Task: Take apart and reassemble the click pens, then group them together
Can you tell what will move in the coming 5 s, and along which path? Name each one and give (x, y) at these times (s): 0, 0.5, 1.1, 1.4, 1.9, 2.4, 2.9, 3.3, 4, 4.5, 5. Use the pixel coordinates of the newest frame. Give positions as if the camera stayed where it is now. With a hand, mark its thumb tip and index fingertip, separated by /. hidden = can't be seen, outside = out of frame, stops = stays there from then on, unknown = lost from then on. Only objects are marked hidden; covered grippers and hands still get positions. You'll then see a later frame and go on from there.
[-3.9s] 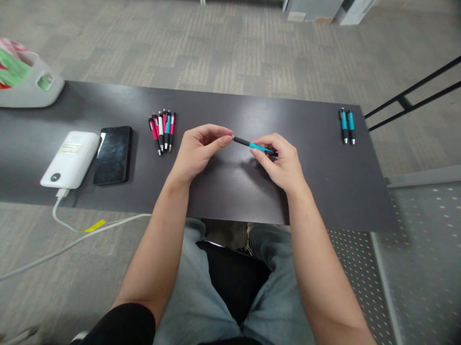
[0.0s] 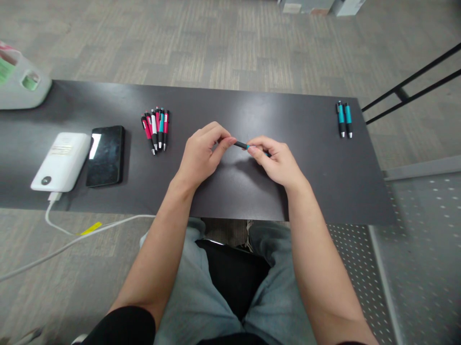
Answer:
teal click pen: (249, 147) (246, 147) (243, 124) (266, 127) (318, 127) (381, 115) (361, 119) (358, 118) (353, 119) (352, 119) (346, 118)
left hand: (238, 138)/(230, 147) (239, 144)/(235, 148) (231, 132)/(229, 128) (253, 149)/(250, 143) (248, 150)/(246, 144) (248, 150)/(247, 149) (249, 149)/(246, 150) (249, 149)/(247, 150) (248, 148)/(246, 151) (247, 147)/(246, 151) (206, 128)/(206, 125)
right hand: (245, 154)/(245, 151) (242, 155)/(240, 152) (265, 135)/(282, 118) (260, 130)/(259, 129) (309, 126)/(346, 99) (369, 111)/(383, 107) (359, 115)/(361, 119) (352, 117)/(353, 120) (342, 118)/(345, 117) (343, 119)/(346, 119) (357, 116)/(360, 113)

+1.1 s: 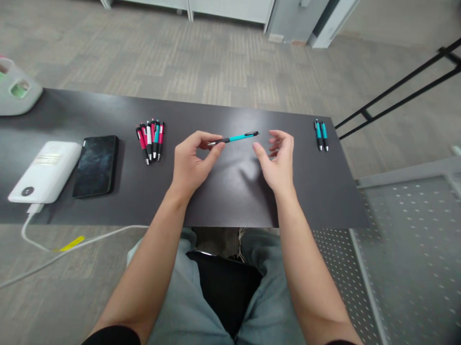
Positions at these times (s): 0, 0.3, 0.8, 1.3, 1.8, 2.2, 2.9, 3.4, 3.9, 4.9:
teal click pen: (234, 139) (254, 142) (297, 143) (347, 134) (333, 136) (330, 136) (327, 136) (326, 136) (322, 135) (322, 135)
left hand: (224, 145)/(222, 141) (243, 160)/(241, 155) (239, 161)/(237, 156) (239, 161)/(238, 160) (239, 161)/(237, 161) (240, 160)/(238, 161) (239, 159)/(237, 162) (238, 159)/(237, 162) (200, 141)/(201, 138) (155, 145)/(153, 146)
right hand: (254, 148)/(268, 133) (249, 144)/(248, 142) (291, 141)/(320, 120) (339, 129)/(349, 127) (332, 132)/(334, 136) (327, 134)/(328, 136) (319, 134)/(322, 133) (320, 134)/(323, 135) (331, 133)/(332, 131) (232, 159)/(231, 157)

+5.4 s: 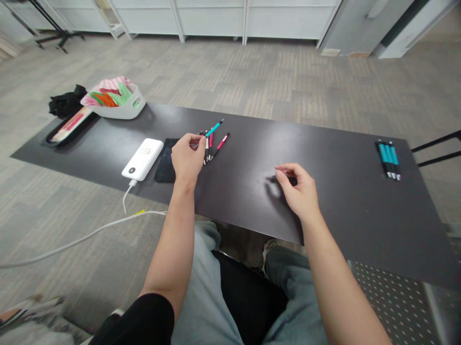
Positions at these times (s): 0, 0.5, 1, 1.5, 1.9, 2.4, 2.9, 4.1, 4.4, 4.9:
red click pen: (220, 146) (220, 146) (220, 146) (220, 146) (220, 146) (237, 152) (290, 171) (317, 173) (313, 174) (307, 173)
teal click pen: (212, 130) (216, 143) (250, 154) stops
white click pen: (208, 143) (208, 143) (212, 142) (215, 143) (220, 145) stops
red click pen: (205, 140) (205, 140) (205, 140) (207, 140) (217, 145) stops
left hand: (204, 139)/(203, 141) (209, 148)/(206, 148) (210, 152)/(207, 150) (211, 151)/(210, 149) (229, 158)/(224, 156) (229, 157)/(225, 157) (266, 164)/(267, 165) (288, 148)/(287, 149) (290, 149)/(285, 154) (277, 146)/(274, 147)
right hand: (276, 172)/(276, 170) (275, 173)/(274, 170) (274, 174)/(273, 171) (274, 174)/(272, 172) (273, 174)/(272, 172) (272, 174)/(271, 173) (286, 173)/(286, 162) (288, 174)/(292, 171) (288, 174)/(292, 172) (285, 174)/(290, 168)

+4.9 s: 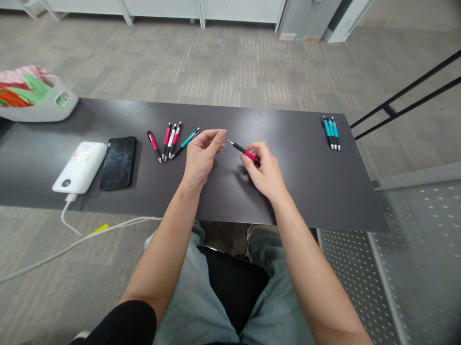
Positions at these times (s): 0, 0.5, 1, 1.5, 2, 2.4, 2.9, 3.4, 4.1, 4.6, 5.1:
red click pen: (248, 154) (246, 152) (238, 156) (232, 147) (236, 150) (239, 151) (240, 153) (242, 154) (268, 153) stops
black pen grip section: hidden hidden hidden hidden hidden hidden hidden (224, 144) (214, 139) (225, 151) (231, 153)
silver pen tip cone: (224, 137) (220, 153) hidden hidden hidden hidden hidden hidden (218, 154) hidden hidden
left hand: (226, 132)/(226, 133) (221, 156)/(222, 153) (230, 141)/(240, 133) (231, 133)/(234, 138) (235, 136)/(234, 139) (235, 138)/(231, 144) (235, 137)/(229, 144) (231, 136)/(223, 145) (221, 140)/(216, 138) (227, 152)/(235, 152) (231, 159)/(241, 158)
right hand: (241, 159)/(244, 153) (242, 157)/(241, 151) (242, 153)/(231, 165) (227, 156)/(228, 154) (231, 155)/(233, 155) (233, 154)/(234, 152) (231, 156)/(234, 148) (231, 157)/(232, 148) (254, 149)/(255, 152) stops

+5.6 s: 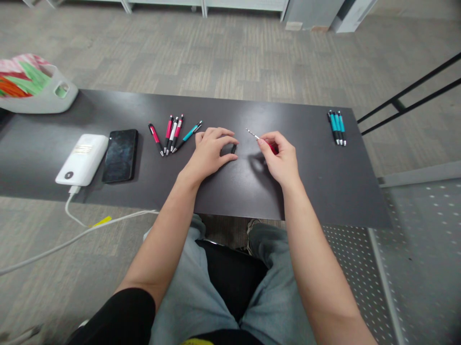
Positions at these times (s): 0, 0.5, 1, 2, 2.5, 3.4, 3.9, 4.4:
white ink refill: (254, 136) (252, 136) (250, 137) (247, 137) (247, 137) (245, 141) (249, 137) (252, 135)
small pen spring: hidden hidden hidden hidden hidden (239, 138) (230, 134) (235, 151)
left hand: (238, 158)/(244, 144) (236, 159)/(245, 134) (234, 155)/(239, 141) (243, 154)/(244, 148) (237, 153)/(235, 144) (238, 151)/(237, 135) (227, 134)/(228, 135) (235, 151)/(234, 151)
right hand: (258, 143)/(259, 143) (255, 143)/(257, 145) (254, 145)/(255, 145) (251, 143)/(252, 146) (252, 142)/(253, 145) (250, 145)/(251, 148) (255, 142)/(254, 146) (257, 141)/(256, 144)

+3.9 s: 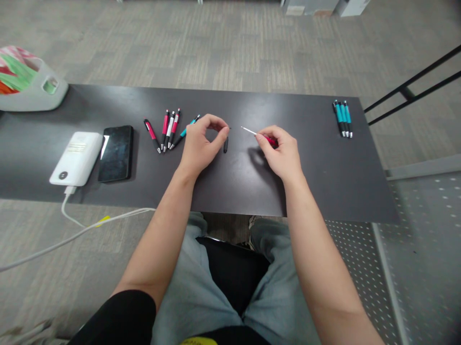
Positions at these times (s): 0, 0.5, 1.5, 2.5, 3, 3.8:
white ink refill: (250, 131) (253, 129) (248, 133) (246, 139) (240, 141) (237, 144)
small pen spring: (230, 128) (235, 146) stops
left hand: (226, 129)/(227, 130) (235, 146)/(235, 146) (238, 148)/(237, 135) (237, 146)/(231, 151) (238, 154)/(232, 160) unknown
right hand: (256, 136)/(256, 140) (258, 134)/(258, 138) (255, 138)/(254, 141) (258, 137)/(259, 140) (251, 143)/(258, 131) (263, 141)/(260, 136)

